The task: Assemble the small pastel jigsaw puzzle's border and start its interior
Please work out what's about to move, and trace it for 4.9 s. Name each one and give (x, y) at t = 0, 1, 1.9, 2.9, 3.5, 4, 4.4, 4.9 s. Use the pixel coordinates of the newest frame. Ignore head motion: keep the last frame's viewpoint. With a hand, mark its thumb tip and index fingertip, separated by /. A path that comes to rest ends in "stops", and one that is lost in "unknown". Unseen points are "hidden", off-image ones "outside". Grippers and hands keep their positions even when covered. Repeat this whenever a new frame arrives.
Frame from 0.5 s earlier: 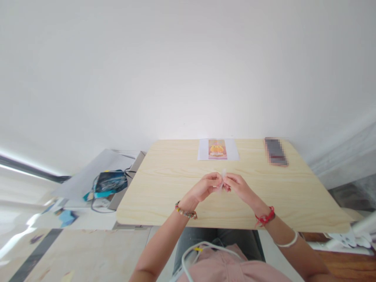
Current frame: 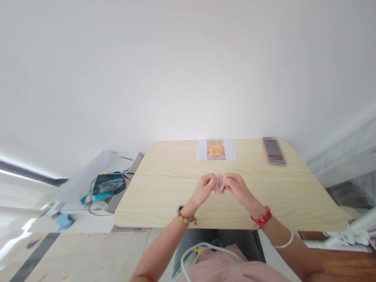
clear plastic bag: (220, 183) (221, 185) (217, 169) (216, 167) (212, 161) (215, 164) (213, 161) (208, 157)
bunch of pastel jigsaw pieces: hidden (213, 186) (214, 173) (221, 182) stops
left hand: (219, 177)/(216, 188) (214, 195)/(217, 180) (208, 169)/(218, 165) (209, 171)/(222, 153) (210, 167)/(205, 150) (209, 173)/(209, 176) (207, 171)/(207, 173) (210, 170)/(208, 171)
right hand: (223, 181)/(228, 189) (233, 183)/(233, 190) (222, 172)/(220, 172) (224, 167)/(222, 167) (224, 167)/(223, 167) (226, 171)/(224, 171) (225, 167)/(224, 168) (221, 168)/(220, 161)

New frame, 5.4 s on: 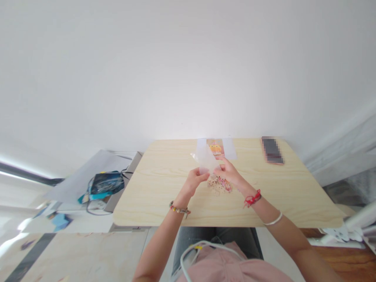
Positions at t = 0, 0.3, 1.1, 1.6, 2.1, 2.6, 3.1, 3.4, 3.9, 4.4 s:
clear plastic bag: (205, 158) (204, 159) (200, 165) (174, 148) (169, 148) stops
left hand: (212, 175)/(211, 172) (209, 176)/(209, 174) (198, 181)/(199, 177) (173, 156)/(170, 151) (167, 154)/(161, 150) (187, 170)/(187, 165) (207, 187)/(206, 180) (211, 195)/(212, 188) (209, 190)/(212, 187) (219, 187)/(222, 182)
right hand: (215, 172)/(215, 160) (213, 174)/(213, 162) (195, 148)/(195, 151) (233, 156)/(231, 156) (259, 186)/(259, 180) (247, 182)/(247, 184) (236, 187)/(231, 187) (239, 188)/(235, 187) (234, 187)/(233, 185) (235, 188)/(233, 186)

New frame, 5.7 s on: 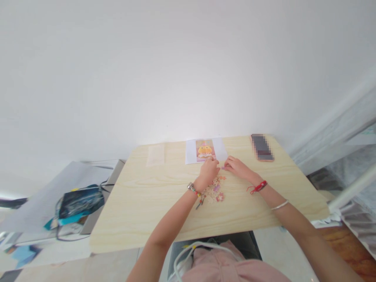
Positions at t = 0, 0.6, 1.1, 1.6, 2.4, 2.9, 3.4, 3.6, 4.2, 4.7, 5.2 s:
left hand: (218, 169)/(218, 165) (211, 192)/(213, 187) (216, 191)/(214, 188) (214, 175)/(214, 172) (197, 174)/(198, 171) (206, 170)/(205, 164) (213, 174)/(212, 170) (220, 170)/(219, 168) (199, 178)/(199, 173) (205, 185)/(205, 180) (213, 183)/(215, 182)
right hand: (224, 168)/(225, 168) (223, 186)/(220, 188) (219, 189)/(219, 188) (223, 169)/(225, 170) (209, 172)/(211, 173) (207, 167)/(205, 171) (217, 170)/(215, 172) (224, 168)/(223, 170) (224, 176)/(221, 178) (218, 179)/(219, 181) (216, 181)/(219, 187)

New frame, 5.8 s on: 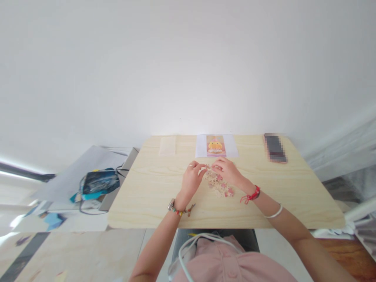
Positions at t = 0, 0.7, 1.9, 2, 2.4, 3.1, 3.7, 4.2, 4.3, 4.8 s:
pink jigsaw piece: (209, 167) (201, 163) hidden hidden hidden (200, 164) stops
left hand: (205, 170)/(206, 168) (198, 167)/(199, 168) (206, 169)/(209, 168) (206, 169)/(208, 168) (206, 165)/(207, 161) (226, 165)/(226, 162) (230, 165)/(229, 162) (202, 176)/(203, 171) (204, 177)/(205, 172) (209, 177)/(212, 174)
right hand: (213, 169)/(212, 170) (203, 164)/(204, 166) (209, 170)/(212, 173) (210, 171)/(212, 172) (211, 167)/(212, 168) (230, 163)/(228, 163) (236, 164)/(234, 166) (225, 175)/(223, 175) (223, 174)/(222, 174) (222, 174)/(221, 176)

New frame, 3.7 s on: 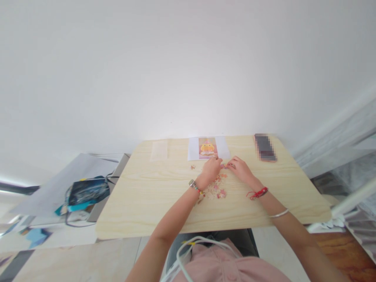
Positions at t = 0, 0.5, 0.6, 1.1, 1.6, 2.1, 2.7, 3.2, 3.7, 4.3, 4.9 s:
left hand: (222, 167)/(222, 164) (194, 179)/(196, 174) (196, 180)/(198, 175) (202, 179)/(205, 177) (202, 179)/(203, 178) (207, 174)/(208, 175) (215, 173)/(215, 172) (222, 166)/(222, 165) (220, 165)/(220, 165) (201, 175)/(203, 173) (211, 178)/(214, 175)
right hand: (228, 165)/(227, 167) (218, 177)/(216, 177) (216, 175)/(214, 176) (215, 176)/(214, 178) (209, 176)/(209, 179) (215, 174)/(213, 174) (222, 171)/(220, 172) (230, 164)/(229, 166) (227, 164)/(227, 167) (219, 177)/(216, 178) (218, 173)/(218, 178)

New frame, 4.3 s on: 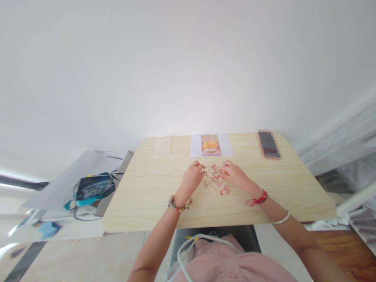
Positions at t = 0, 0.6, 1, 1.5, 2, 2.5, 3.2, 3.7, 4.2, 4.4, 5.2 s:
left hand: (204, 172)/(205, 170) (214, 175)/(217, 173) (212, 176)/(213, 175) (194, 168)/(196, 168) (192, 167)/(192, 166) (198, 164)/(200, 163) (200, 167)/(201, 166) (192, 166)/(193, 165) (189, 168)/(191, 163) (199, 167)/(202, 164) (208, 165)/(209, 166)
right hand: (221, 174)/(219, 175) (221, 171)/(221, 175) (218, 171)/(219, 176) (202, 167)/(202, 168) (205, 159)/(206, 162) (206, 164)/(209, 168) (205, 164)/(208, 169) (198, 163)/(198, 165) (211, 162)/(210, 164) (218, 164)/(217, 166) (215, 161)/(215, 166)

